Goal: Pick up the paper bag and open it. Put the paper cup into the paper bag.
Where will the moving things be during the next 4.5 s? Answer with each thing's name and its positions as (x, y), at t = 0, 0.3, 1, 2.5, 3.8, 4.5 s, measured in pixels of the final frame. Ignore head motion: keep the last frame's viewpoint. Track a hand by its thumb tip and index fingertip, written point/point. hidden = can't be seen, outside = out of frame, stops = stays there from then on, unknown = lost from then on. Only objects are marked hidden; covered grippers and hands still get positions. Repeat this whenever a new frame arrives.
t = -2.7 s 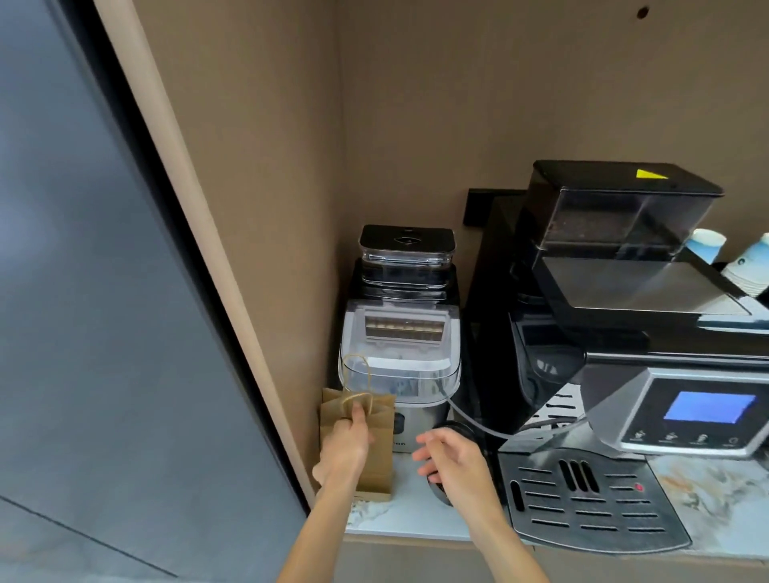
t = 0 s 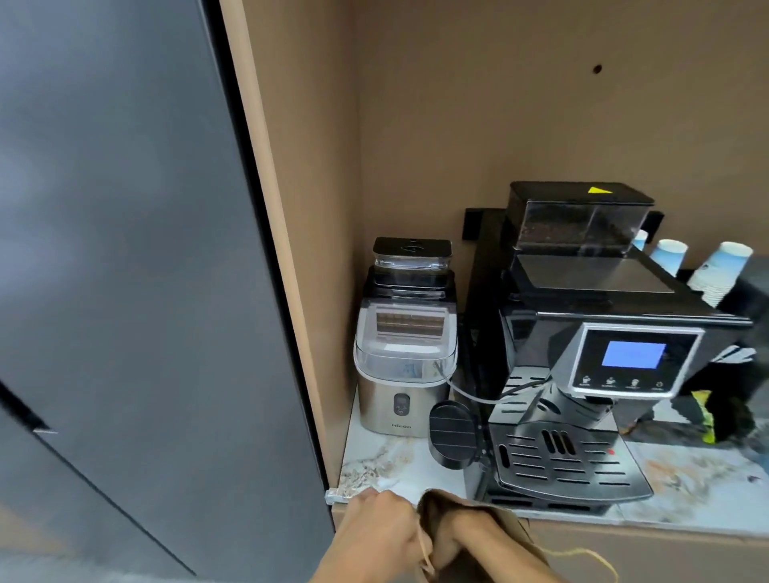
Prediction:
brown paper bag: (471, 539) (507, 567) (624, 570) outside (743, 419) (729, 408)
left hand: (406, 530)/(397, 530) (446, 545)/(432, 544) (578, 555)/outside outside (740, 439)/(690, 391) (716, 414)/(726, 434)

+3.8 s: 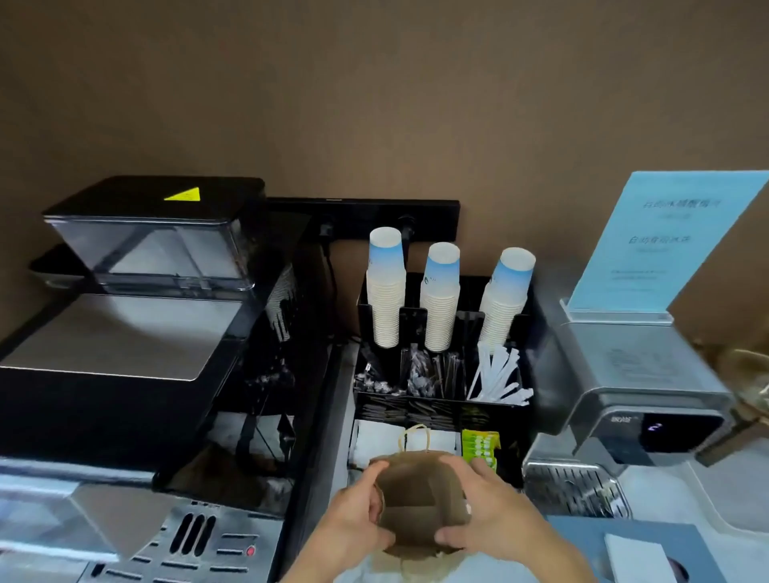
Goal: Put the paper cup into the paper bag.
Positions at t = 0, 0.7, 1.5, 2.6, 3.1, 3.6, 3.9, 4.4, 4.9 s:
brown paper bag: (419, 511) (421, 489) (419, 484) (411, 503) (405, 528) (414, 536) (405, 515) (410, 503) (407, 504)
blue and white paper cup: (386, 250) (382, 251) (384, 249) (454, 323) (425, 487) (404, 504) (391, 509) stops
left hand: (397, 544)/(391, 460) (403, 497)/(388, 534) (398, 484)/(376, 519) (389, 538)/(384, 461) (388, 542)/(381, 461) (394, 550)/(386, 460) (389, 550)/(378, 454) stops
right hand: (433, 536)/(435, 452) (385, 255)/(393, 244) (373, 228)/(385, 230) (440, 354)/(451, 288) (434, 523)/(416, 455) (418, 541)/(404, 471) (408, 546)/(396, 478) (385, 521)/(385, 489) (390, 512)/(391, 481)

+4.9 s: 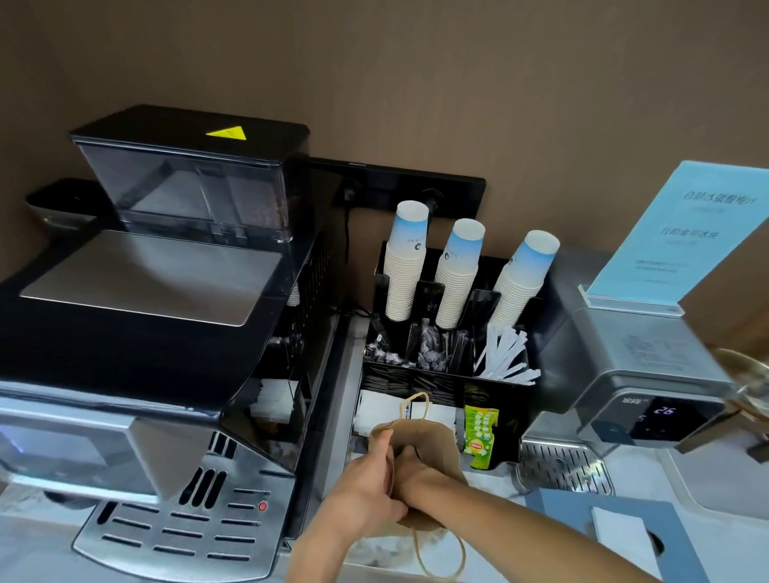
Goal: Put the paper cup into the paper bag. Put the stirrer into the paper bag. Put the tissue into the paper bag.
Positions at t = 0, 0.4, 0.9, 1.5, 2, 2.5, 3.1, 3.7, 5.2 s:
brown paper bag: (421, 469) (432, 482) (427, 475) (424, 473) (426, 473) (423, 479) (420, 474) (422, 476) (423, 481)
wrapped dark stirrer: hidden hidden hidden hidden (480, 314) (425, 476) hidden hidden hidden
white tissue: (625, 539) (625, 539) (625, 539) (625, 539) (625, 539) (625, 539) (625, 539) (625, 539) (522, 449)
left hand: (401, 511)/(389, 423) (405, 511)/(390, 427) (410, 511)/(391, 425) (408, 505)/(389, 423) (411, 497)/(392, 420) (413, 505)/(395, 422) (410, 510)/(392, 421) (406, 508)/(390, 423) (412, 512)/(392, 426)
right hand: (400, 476)/(399, 448) (421, 483)/(408, 455) (400, 339)/(393, 344) (411, 324)/(406, 330) (540, 263)/(543, 270) (446, 447)/(446, 453) (409, 496)/(398, 502) (479, 469)/(466, 452) (531, 431)/(505, 433)

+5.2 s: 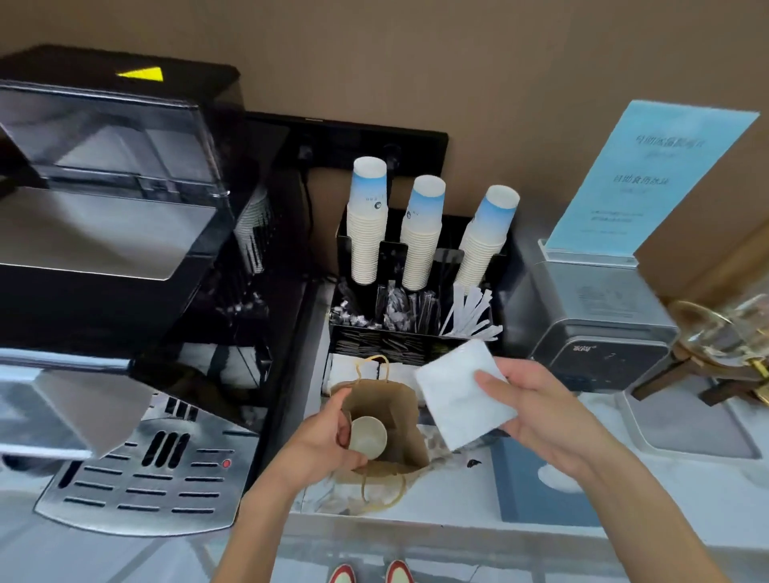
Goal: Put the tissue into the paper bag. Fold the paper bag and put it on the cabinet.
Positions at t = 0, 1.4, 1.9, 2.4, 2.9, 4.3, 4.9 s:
brown paper bag: (382, 433) (414, 430) (414, 426) (410, 430) (405, 435) (412, 435) (426, 452)
white tissue: (464, 393) hidden hidden (418, 445) (418, 445) hidden hidden
left hand: (370, 461)/(352, 383) (396, 466)/(379, 387) (394, 462)/(381, 386) (399, 441)/(388, 385) (358, 489)/(368, 448) (386, 415)/(374, 387) (363, 421)/(396, 419)
right hand: (475, 377)/(450, 380) (406, 434)/(406, 431) (411, 429)/(409, 439) (497, 429)/(482, 429) (442, 487)/(436, 447) (442, 422)/(451, 403) (474, 416)/(457, 428)

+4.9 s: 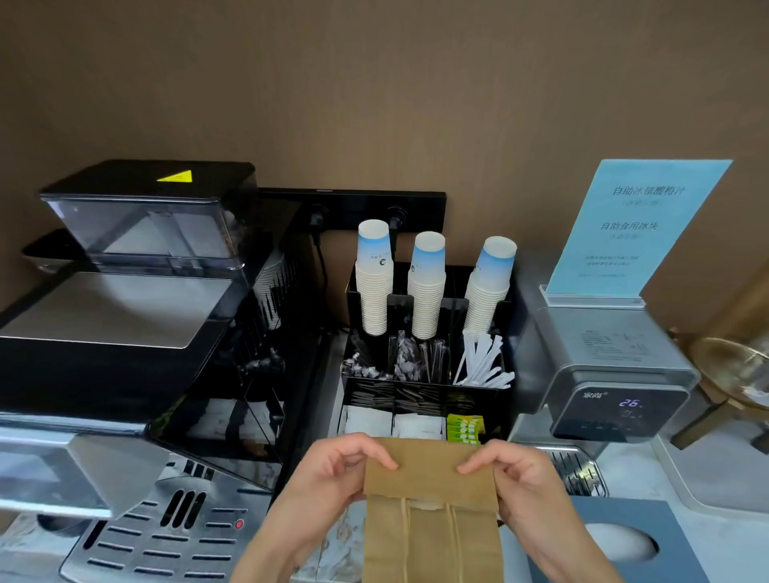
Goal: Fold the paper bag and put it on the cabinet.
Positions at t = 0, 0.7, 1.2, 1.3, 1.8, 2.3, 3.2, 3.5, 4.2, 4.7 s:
brown paper bag: (431, 511) (417, 514) (424, 511) (427, 513) outside outside hidden hidden hidden hidden
left hand: (367, 478)/(397, 475) (416, 448)/(412, 449) (419, 425)/(422, 429) (421, 426)/(423, 429) (633, 532)/(638, 520) outside unknown
right hand: (481, 471)/(459, 485) (494, 482)/(464, 442) (461, 480)/(481, 482) (482, 479)/(514, 500) (754, 578)/(718, 552) outside unknown

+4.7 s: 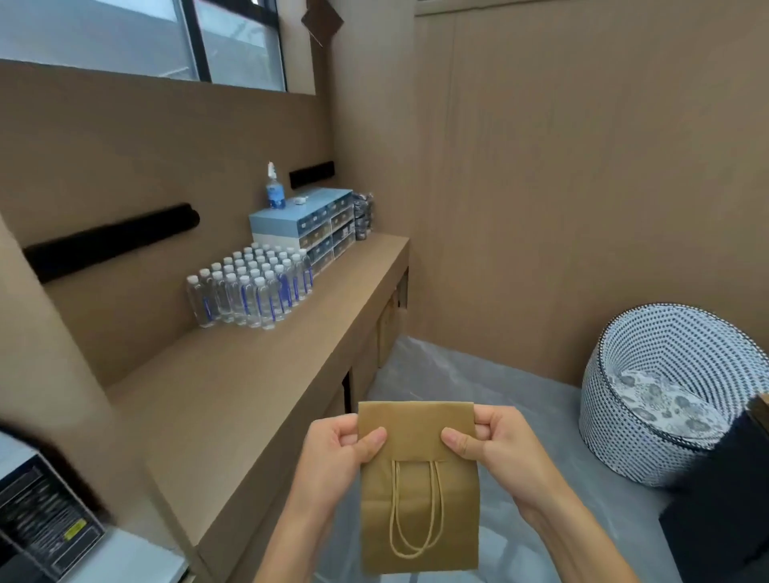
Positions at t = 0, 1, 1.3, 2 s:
brown paper bag: (418, 486) (276, 302) (257, 308) (249, 350)
left hand: (383, 435)/(395, 428) (256, 301)/(256, 296) (243, 318)/(243, 313) (240, 367)/(237, 354)
right hand: (445, 432)/(432, 419) (283, 287)/(278, 288) (264, 303)/(270, 295) (257, 342)/(259, 335)

